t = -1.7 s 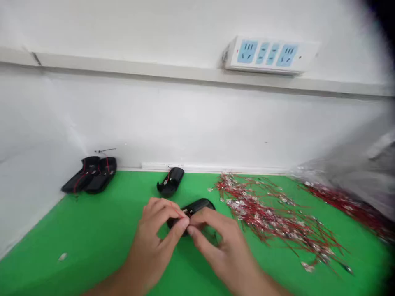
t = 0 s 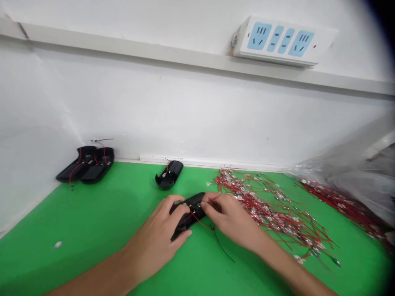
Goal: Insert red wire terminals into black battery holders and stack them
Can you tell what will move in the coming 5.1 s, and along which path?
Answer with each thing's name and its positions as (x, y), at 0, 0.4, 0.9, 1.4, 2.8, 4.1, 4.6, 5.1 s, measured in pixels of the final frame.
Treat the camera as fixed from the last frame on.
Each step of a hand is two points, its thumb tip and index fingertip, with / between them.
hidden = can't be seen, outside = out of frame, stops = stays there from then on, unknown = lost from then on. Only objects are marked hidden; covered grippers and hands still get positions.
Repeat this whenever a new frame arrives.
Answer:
black battery holder: (188, 213) (193, 211) (116, 190) (126, 179) (118, 167) stops
black battery holder: (170, 174) (170, 174) (170, 174) (170, 174) (186, 207) (186, 206) (185, 202) (186, 202)
red wire with metal terminal: (214, 199) (221, 189) (222, 185) (221, 185) (206, 199) (194, 204) stops
left hand: (184, 229)/(191, 214) (183, 228)/(180, 226) (103, 187)/(102, 186) (137, 188)/(139, 180) (182, 222)/(180, 210) (185, 221)/(185, 198) (186, 216)/(183, 193) (188, 215)/(185, 193)
right hand: (203, 204)/(204, 216) (212, 191)/(213, 201) (213, 185)/(214, 195) (214, 184)/(213, 194) (196, 204)/(198, 215) (195, 206)/(197, 217) (194, 205)/(194, 214) (195, 206)/(194, 214)

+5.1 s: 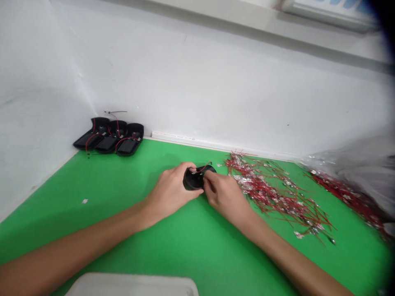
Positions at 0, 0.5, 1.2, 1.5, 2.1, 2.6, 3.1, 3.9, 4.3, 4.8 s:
black battery holder: (198, 178) (198, 177) (197, 176) (196, 176) (194, 175) (195, 175) (196, 176) (194, 175) (193, 184) (194, 188)
red wire with metal terminal: (204, 178) (205, 177) (202, 179) (199, 179) (197, 178) (199, 179) (199, 180) (198, 180) (189, 187) hidden
left hand: (199, 189)/(197, 169) (197, 188)/(197, 170) (195, 188)/(193, 168) (197, 187)/(193, 167) (195, 186)/(191, 167) (194, 187)/(192, 168) (195, 187)/(193, 169) (195, 188)/(192, 168) (188, 187)/(198, 173) (189, 186)/(194, 187)
right hand: (206, 182)/(205, 189) (205, 179)/(205, 184) (204, 184)/(199, 173) (205, 189)/(196, 174) (209, 187)/(198, 172) (210, 183)/(200, 178) (210, 184)/(200, 179) (212, 183)/(202, 176) (195, 199)/(195, 171) (192, 202)/(192, 175)

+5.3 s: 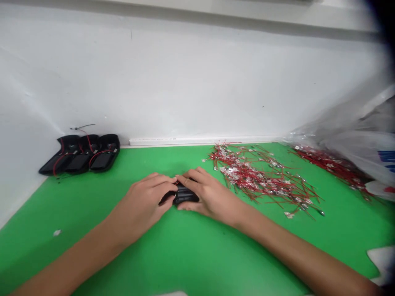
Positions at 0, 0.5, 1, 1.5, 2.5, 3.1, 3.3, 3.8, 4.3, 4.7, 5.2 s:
black battery holder: (179, 193) (177, 193) (178, 192) (177, 192) (176, 186) (175, 181) (175, 181) (174, 180) (172, 186) (175, 187) (175, 187)
left hand: (172, 191)/(179, 191) (170, 190)/(173, 192) (171, 190)/(170, 195) (170, 189)/(170, 193) (167, 193)/(175, 194) (164, 187)/(175, 188) (160, 189)/(176, 186) (153, 194)/(171, 190) (164, 196)/(176, 175) (166, 200)/(173, 168) (168, 198)/(173, 168)
right hand: (178, 211)/(174, 181) (178, 211)/(175, 179) (178, 209)/(175, 178) (177, 209)/(174, 178) (175, 203)/(173, 175) (174, 195)/(172, 170) (174, 196)/(172, 170) (175, 195)/(174, 171) (176, 199)/(171, 172) (182, 194)/(174, 171) (185, 192)/(173, 172)

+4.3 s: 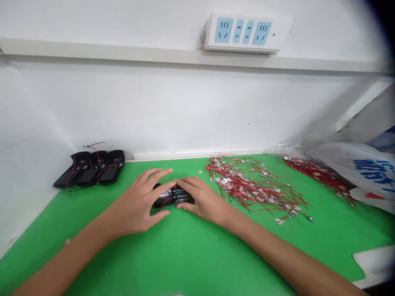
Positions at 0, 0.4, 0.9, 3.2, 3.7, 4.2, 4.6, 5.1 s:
black battery holder: (173, 196) (176, 197) (176, 197) (128, 165) stops
black battery holder: hidden hidden hidden hidden hidden (237, 225) (165, 196) (165, 204)
black battery holder: hidden hidden hidden hidden hidden (261, 263) (185, 207) (186, 161)
left hand: (166, 206)/(177, 185) (168, 210)/(174, 180) (170, 208)/(174, 179) (156, 185)/(153, 188) (164, 198)/(161, 202) (163, 205)/(170, 180) (159, 204)/(157, 199) (169, 222)/(169, 205)
right hand: (177, 208)/(172, 183) (183, 204)/(174, 182) (185, 202)/(174, 183) unknown

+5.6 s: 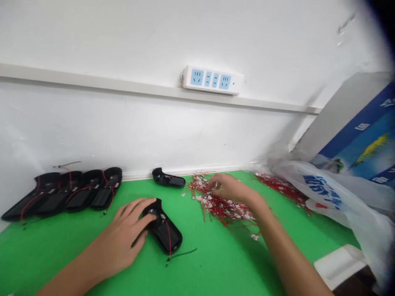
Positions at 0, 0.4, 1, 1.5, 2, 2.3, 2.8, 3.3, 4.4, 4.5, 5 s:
black battery holder: (162, 227) (166, 229) (164, 229) (167, 233) (168, 236) (169, 238) (165, 238) (165, 238) (164, 236) (164, 236) (165, 232)
red wire with metal terminal: hidden hidden hidden (211, 185) (194, 189) (169, 217) (159, 225) (157, 204) (182, 216) (183, 215) (179, 220)
left hand: (139, 227)/(158, 220) (146, 236)/(151, 238) (147, 238)/(151, 241) (148, 242)/(155, 243) (151, 246)/(163, 233) (144, 227)/(150, 220) (144, 226)/(150, 227) (141, 211)/(138, 218) (160, 255)/(156, 254) (159, 255)/(155, 254) (161, 252)/(154, 250)
right hand: (217, 191)/(208, 192) (216, 188)/(211, 191) (218, 196)/(217, 199) (215, 186)/(214, 190) (200, 185)/(198, 187) (172, 216)/(173, 219) (166, 224)/(168, 225) (179, 204)/(180, 208) (177, 225)/(180, 237) stops

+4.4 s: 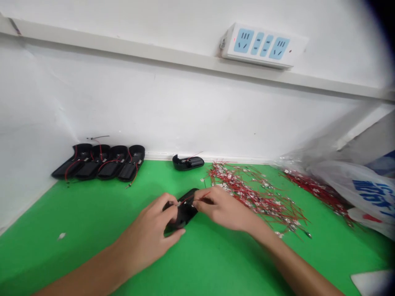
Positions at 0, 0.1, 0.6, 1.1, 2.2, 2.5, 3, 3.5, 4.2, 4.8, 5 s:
black battery holder: (183, 211) (183, 211) (184, 208) (186, 209) (186, 209) (185, 205) (177, 199) (178, 199) (176, 197) (183, 191) (184, 193)
red wire with metal terminal: (202, 197) (203, 196) (198, 200) (192, 205) (191, 202) (191, 201) (186, 196) (184, 199) stops
left hand: (178, 227)/(175, 226) (177, 227)/(175, 225) (179, 225)/(174, 222) (182, 226)/(174, 223) (182, 224)/(176, 224) (182, 220)/(175, 217) (176, 212)/(166, 210) (176, 212)/(167, 211) (175, 209)/(165, 208) (175, 207)/(166, 211) (175, 209)/(168, 215)
right hand: (196, 204)/(199, 215) (197, 203)/(200, 215) (196, 205)/(199, 216) (196, 209)/(198, 221) (198, 211)/(193, 215) (195, 204)/(198, 212) (195, 200)/(186, 197) (189, 201)/(180, 197) (188, 200)/(180, 191) (186, 190)/(188, 184) (186, 192)/(190, 187)

